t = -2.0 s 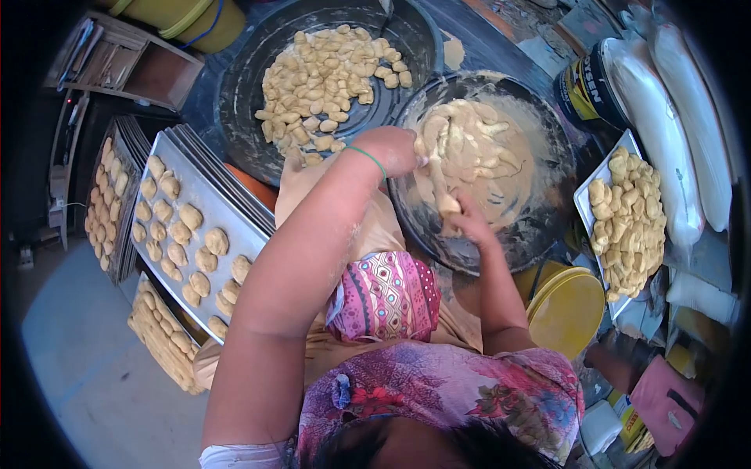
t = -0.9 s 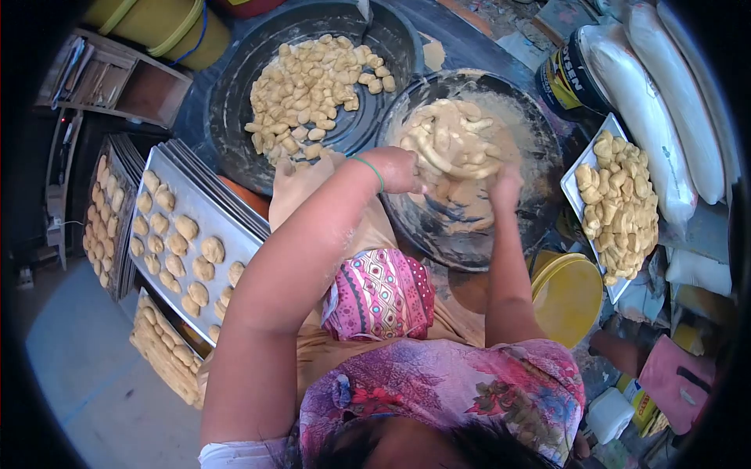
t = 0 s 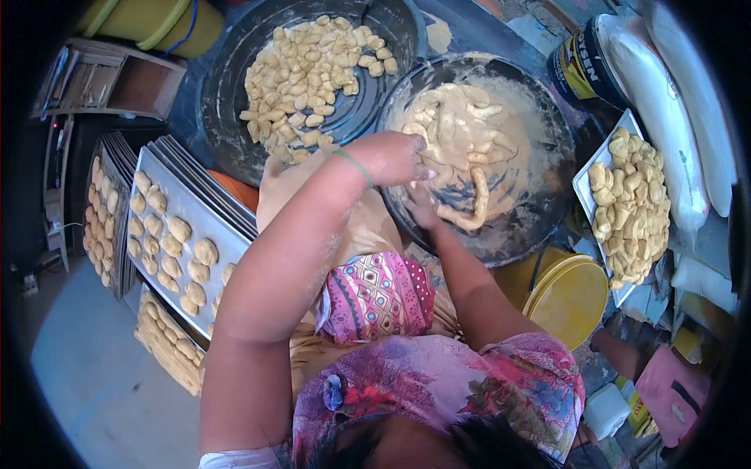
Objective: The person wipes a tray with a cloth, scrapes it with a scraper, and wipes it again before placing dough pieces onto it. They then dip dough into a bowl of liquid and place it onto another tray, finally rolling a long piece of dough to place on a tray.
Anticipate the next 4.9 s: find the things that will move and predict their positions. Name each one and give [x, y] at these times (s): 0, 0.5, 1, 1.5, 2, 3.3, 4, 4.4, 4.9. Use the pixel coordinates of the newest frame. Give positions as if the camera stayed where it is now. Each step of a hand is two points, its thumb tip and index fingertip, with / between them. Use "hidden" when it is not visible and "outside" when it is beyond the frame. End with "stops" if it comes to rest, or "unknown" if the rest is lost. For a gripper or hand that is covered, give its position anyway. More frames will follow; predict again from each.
long dough rope: [469, 220] [475, 216] [506, 171] [375, 77] [428, 202] [199, 362] [185, 365] [190, 363] [190, 378]
left hand: [427, 178]/[415, 150] [427, 178]/[411, 150] [510, 189]/[505, 176] [329, 7]/[349, 21] [433, 206]/[432, 181] [175, 380]/[179, 380] [177, 384]/[175, 382] [175, 380]/[174, 378] [184, 354]/[175, 357]
right hand: [408, 199]/[422, 186] [414, 204]/[413, 192] [548, 157]/[571, 101] [431, 198]/[438, 184] [418, 190]/[420, 177] [174, 388]/[168, 387] [187, 380]/[180, 369] [191, 377]/[182, 365] [159, 346]/[141, 315]

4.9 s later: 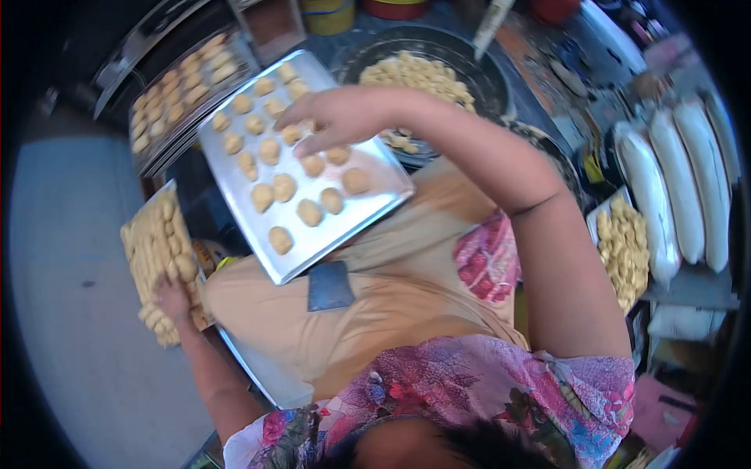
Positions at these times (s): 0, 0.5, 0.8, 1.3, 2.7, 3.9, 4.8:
long dough rope: hidden hidden hidden hidden [488, 223] [480, 214] [488, 192]
left hand: [178, 274]/[160, 275] [464, 71]/[459, 45] [550, 154]/[540, 135] [510, 140]/[502, 132] [522, 168]/[512, 159] [517, 158]/[507, 149] [521, 162]/[509, 150]
right hand: [299, 157]/[282, 128] [525, 156]/[523, 156] [482, 219]/[484, 219] [497, 166]/[510, 165] [490, 216]/[504, 216] [474, 240]/[472, 233] [472, 230]/[481, 215]

